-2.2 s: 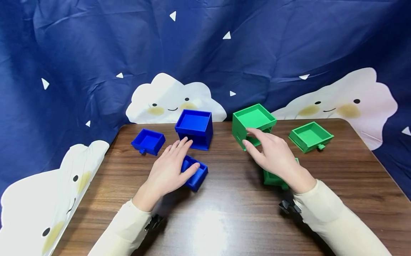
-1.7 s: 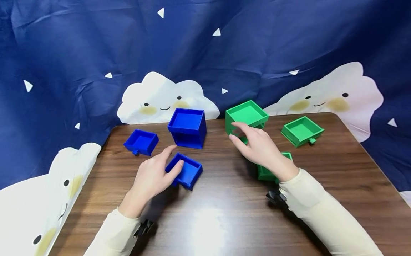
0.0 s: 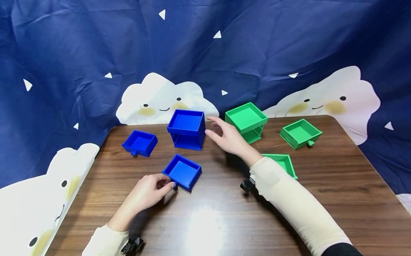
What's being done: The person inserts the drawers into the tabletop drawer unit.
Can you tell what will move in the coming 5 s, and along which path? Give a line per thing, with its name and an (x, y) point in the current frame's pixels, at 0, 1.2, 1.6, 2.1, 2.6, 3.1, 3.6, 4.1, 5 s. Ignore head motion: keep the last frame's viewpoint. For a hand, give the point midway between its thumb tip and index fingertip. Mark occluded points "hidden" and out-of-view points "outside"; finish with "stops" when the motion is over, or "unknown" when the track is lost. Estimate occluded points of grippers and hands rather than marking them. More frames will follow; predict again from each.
small blue drawer with knob: (182, 172) (183, 171) (183, 171) (182, 170) (181, 168) (181, 162) (181, 161) (181, 160) (180, 154)
left hand: (177, 183) (182, 186) (181, 186) (180, 185) (181, 182) (183, 173) (183, 171) (184, 169) (185, 165)
right hand: (211, 125) (202, 122) stops

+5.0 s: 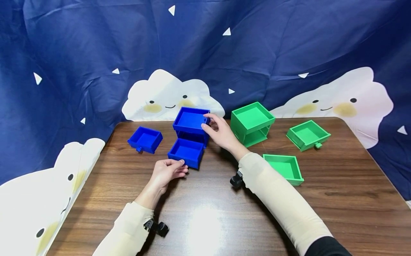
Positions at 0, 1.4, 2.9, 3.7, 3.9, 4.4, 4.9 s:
small blue drawer with knob: (187, 152) (189, 147) (191, 143) stops
left hand: (190, 163) (193, 158) (196, 150) (198, 146) stops

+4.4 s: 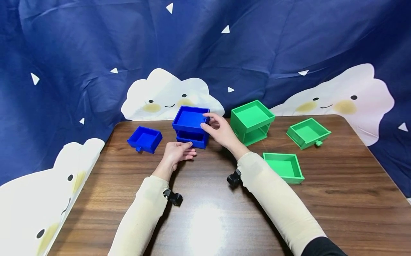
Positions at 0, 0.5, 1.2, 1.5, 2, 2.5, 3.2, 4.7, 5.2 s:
left hand: (198, 144) (198, 144) (186, 148) (175, 149) (162, 151) (152, 150) (143, 150) stops

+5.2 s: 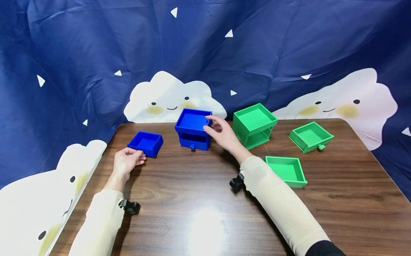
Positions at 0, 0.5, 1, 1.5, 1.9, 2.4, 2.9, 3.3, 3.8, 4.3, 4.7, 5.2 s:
small blue drawer with knob: (146, 144) (148, 144) (152, 145) (158, 146) (163, 146) (168, 147) (173, 148) (176, 148) (181, 147) (184, 146) (185, 146) (187, 145)
left hand: (147, 152) (148, 153) (153, 155) (159, 156) (164, 157) (168, 158) (173, 158) (177, 158) (183, 157) (185, 157) (187, 156) (190, 156)

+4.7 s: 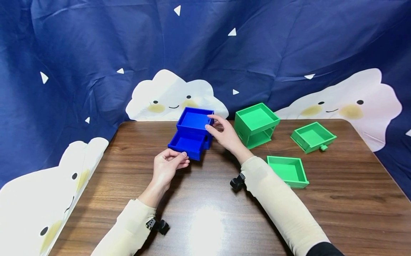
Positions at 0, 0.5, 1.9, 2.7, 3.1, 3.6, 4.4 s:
small blue drawer with knob: (187, 144) (189, 143) (191, 142) (193, 139) (193, 138) (193, 136) (194, 134)
left hand: (188, 155) (191, 155) (195, 150) (196, 145) (197, 143) (198, 140) (199, 138)

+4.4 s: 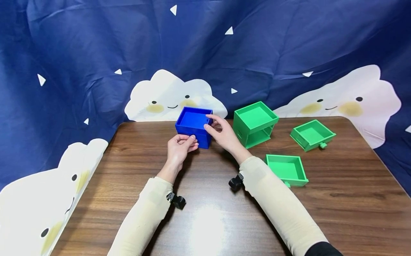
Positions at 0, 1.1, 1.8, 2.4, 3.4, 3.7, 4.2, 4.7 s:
left hand: (198, 137) (197, 139) (199, 144) (206, 148) (216, 157) (219, 157) (222, 155) (226, 149)
right hand: (210, 121) (210, 121) (210, 121) (210, 121) (210, 121) (211, 121) (215, 126) (221, 135)

